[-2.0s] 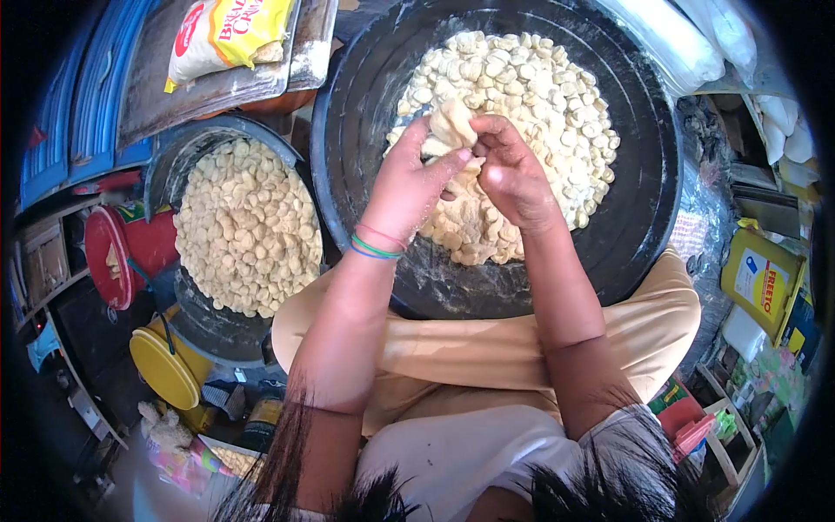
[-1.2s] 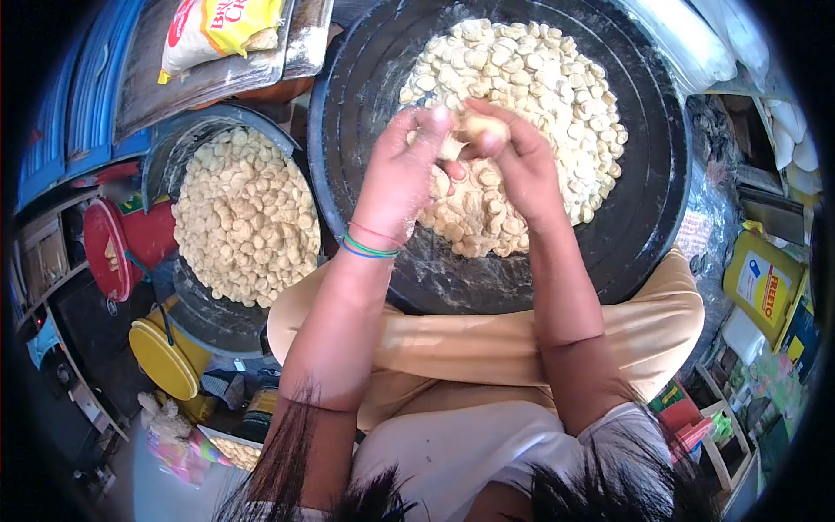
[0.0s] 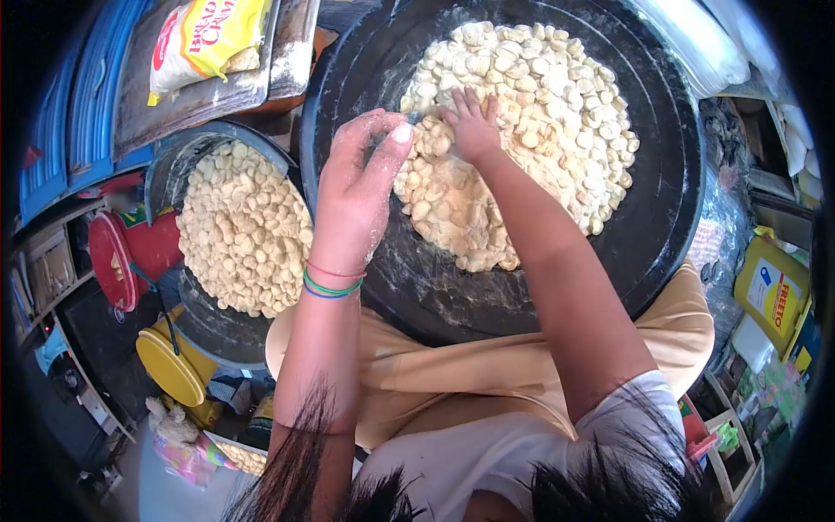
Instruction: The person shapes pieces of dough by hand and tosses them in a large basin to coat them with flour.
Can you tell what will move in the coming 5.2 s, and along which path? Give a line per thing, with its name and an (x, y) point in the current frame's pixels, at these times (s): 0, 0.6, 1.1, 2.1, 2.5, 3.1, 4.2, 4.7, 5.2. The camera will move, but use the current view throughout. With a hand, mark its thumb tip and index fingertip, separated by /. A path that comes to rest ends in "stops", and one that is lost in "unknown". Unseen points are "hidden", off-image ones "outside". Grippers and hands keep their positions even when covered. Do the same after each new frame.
small clump of pale dough: hidden hidden (435, 158) (407, 162) (393, 159) (409, 154) hidden hidden hidden
left hand: (402, 135)/(396, 123) (390, 130)/(379, 116) (415, 154)/(389, 124) (388, 151)/(411, 111) (393, 154)/(404, 121) (418, 156)/(417, 124) (411, 150)/(398, 127) (399, 138)/(391, 122) (391, 134)/(384, 118)
right hand: (444, 148)/(438, 108) (483, 122)/(487, 98) (437, 139)/(430, 124) (416, 185)/(415, 139) (487, 124)/(473, 110) (452, 160)/(475, 153) (464, 261)/(453, 236) (470, 274)/(462, 245) (454, 272)/(443, 252)

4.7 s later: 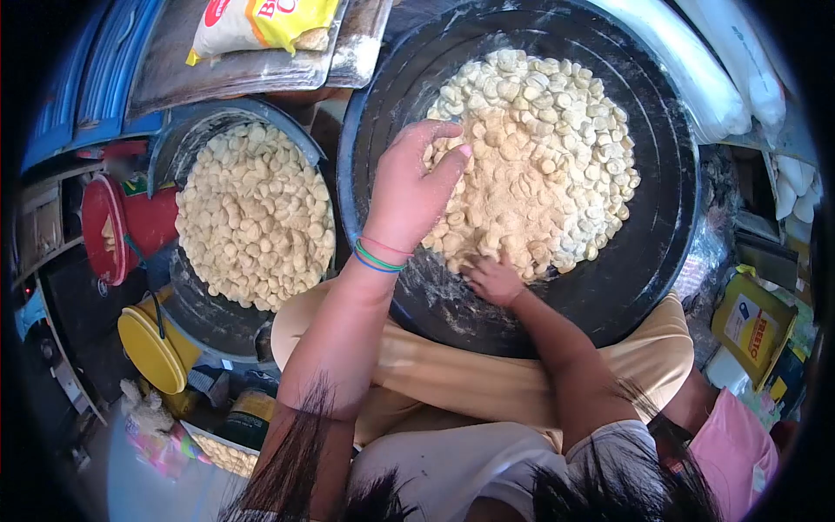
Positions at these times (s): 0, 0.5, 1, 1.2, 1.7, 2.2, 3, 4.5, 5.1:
left hand: (460, 150)/(452, 133) (459, 146)/(452, 129) (456, 136)/(452, 124) (458, 145)/(457, 132) (472, 172)/(464, 150) (466, 179)/(462, 152) (474, 173)/(460, 146) (488, 194)/(476, 166) (485, 199)/(472, 168)
right hand: (473, 286)/(468, 258) (461, 283)/(452, 262) (432, 256)/(433, 222) (474, 251)/(480, 217) (471, 230)/(468, 218) (472, 198)/(496, 167) (455, 272)/(456, 253) (472, 245)/(477, 236) (531, 223)/(551, 213)

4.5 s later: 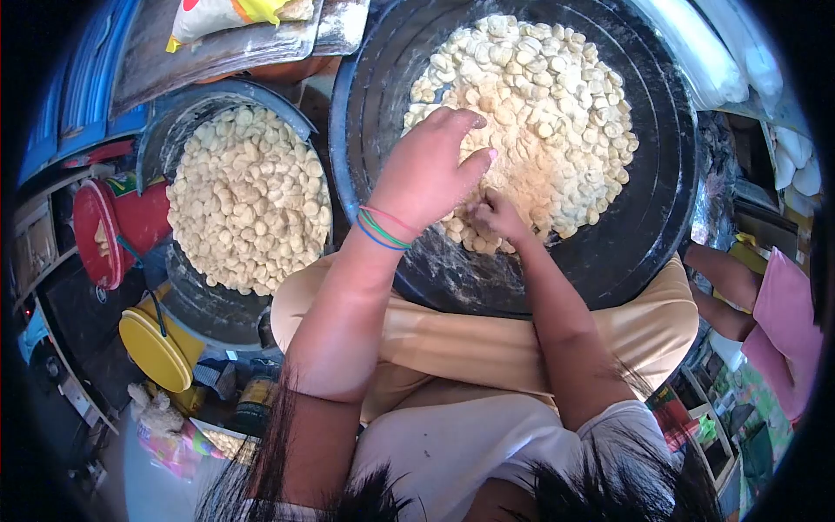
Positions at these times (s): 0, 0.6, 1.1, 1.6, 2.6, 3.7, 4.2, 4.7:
left hand: (489, 153)/(475, 126) (486, 159)/(471, 128) (486, 173)/(469, 142) (439, 183)/(421, 150) (442, 137)/(428, 117) (434, 135)/(422, 111) (362, 129)/(329, 114) (360, 128)/(331, 118)
right hand: (472, 212)/(477, 203) (530, 187)/(551, 177) (467, 225)/(478, 198) (428, 187)/(433, 170) (500, 121)/(507, 101) (499, 223)/(518, 193) (516, 189)/(524, 182) (533, 211)/(522, 211)

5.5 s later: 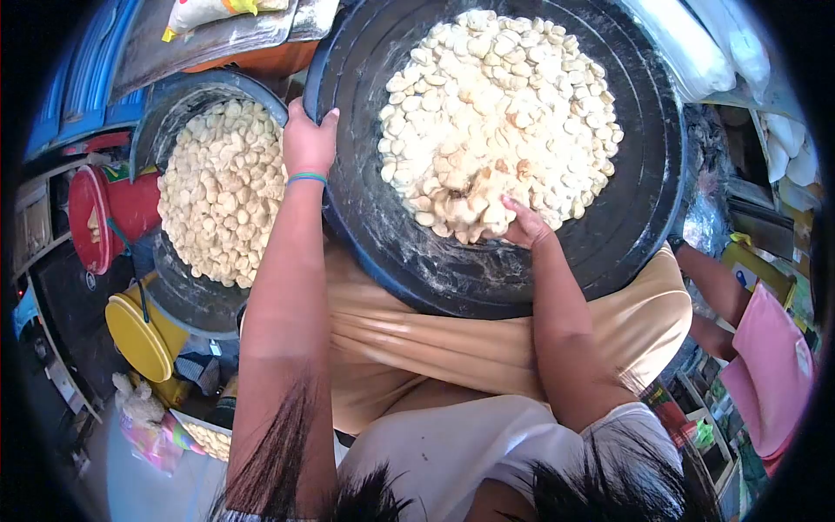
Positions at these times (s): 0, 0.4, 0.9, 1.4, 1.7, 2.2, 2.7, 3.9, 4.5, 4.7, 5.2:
handful of stuck-together dough slices: hidden (449, 221) (506, 247) (537, 295) (585, 274) (599, 259) (585, 265) (591, 278) (597, 283) (594, 271) (596, 285)
left hand: (334, 110)/(307, 101) (335, 111)/(308, 100) (498, 193)/(543, 209) (537, 239)/(587, 247) (597, 223)/(627, 212) (608, 210)/(620, 179) (616, 243)/(617, 181) (618, 270)/(626, 196) (619, 277)/(630, 212) (625, 287)/(636, 212) (612, 279)/(620, 238)
right hand: (503, 195)/(484, 195) (445, 223)/(447, 219) (520, 271)/(504, 233) (663, 288)/(622, 253) (640, 258)/(620, 229) (627, 318)/(635, 291) (642, 266)/(649, 254) (657, 212)/(646, 189) (641, 261)/(647, 216) (633, 242)/(631, 207) (671, 206)/(670, 196)

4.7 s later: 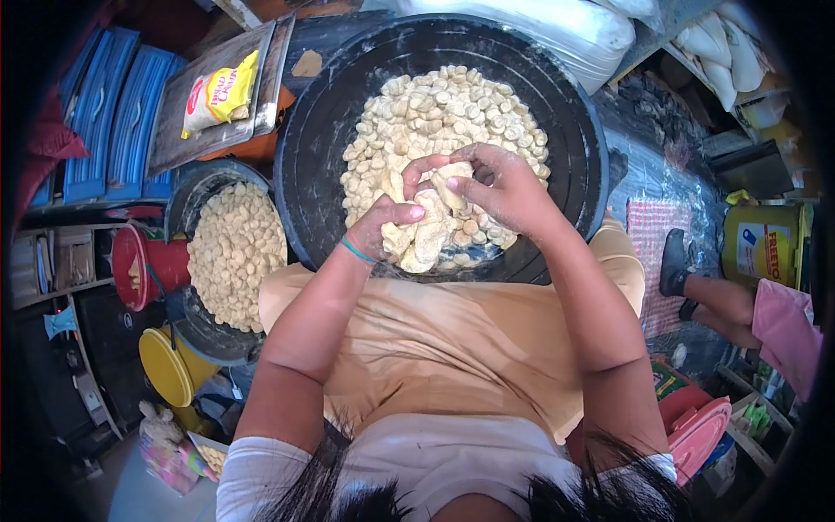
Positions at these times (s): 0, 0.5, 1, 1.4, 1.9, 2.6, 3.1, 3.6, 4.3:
handful of stuck-together dough slices: (421, 219) (415, 225) (417, 226) (409, 213) (413, 217) (416, 215) (415, 215) (404, 215) (408, 220)
left hand: (420, 211)/(450, 166) (412, 211)/(439, 188) (414, 207)/(440, 181) (404, 172)/(428, 156) (414, 187)/(433, 173) (420, 183)/(437, 162) (421, 190)/(439, 162) (401, 178)/(431, 151) (409, 191)/(439, 155)
right hand: (452, 187)/(459, 166) (476, 145)/(481, 140) (449, 201)/(444, 180) (447, 203)/(437, 171) (468, 153)/(469, 137) (479, 146)/(477, 119) (442, 190)/(438, 163) (445, 212)/(429, 184) (456, 152)/(459, 138)

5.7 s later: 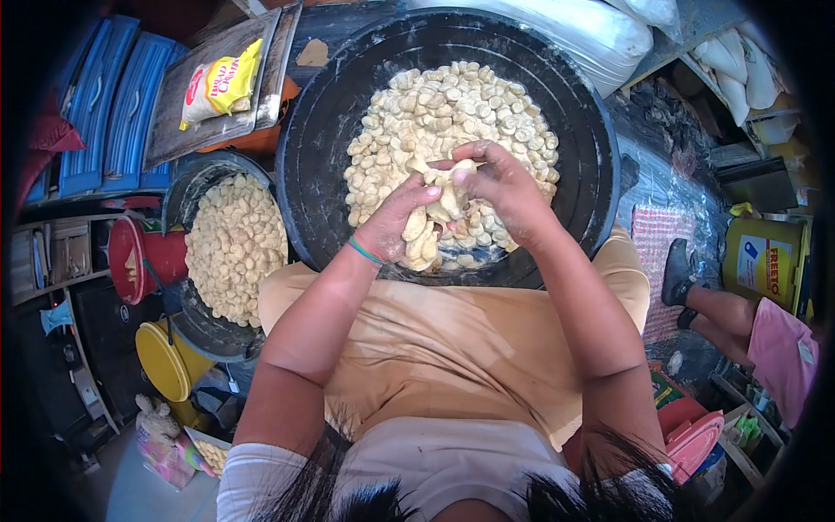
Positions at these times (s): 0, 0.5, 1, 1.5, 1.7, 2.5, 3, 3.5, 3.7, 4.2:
handful of stuck-together dough slices: (428, 215) (436, 226) (439, 221) (438, 236) (438, 239) (434, 231) (411, 238) (404, 240) (421, 211) (413, 211)
left hand: (437, 190)/(454, 166) (452, 203)/(460, 173) (451, 213)/(460, 171) (439, 230)/(464, 192) (441, 232)/(468, 194) (439, 198)/(451, 171) (414, 207)/(423, 180) (377, 205)/(397, 191) (375, 200)/(384, 184) (399, 209)/(407, 193)
right hand: (460, 178)/(455, 157) (498, 139)/(490, 137) (532, 126)/(517, 124) (494, 142)/(496, 140) (495, 143)/(500, 135) (461, 202)/(458, 173) (522, 141)/(518, 122) (397, 262)/(394, 213) (416, 239)/(409, 192) (430, 196)/(426, 185)

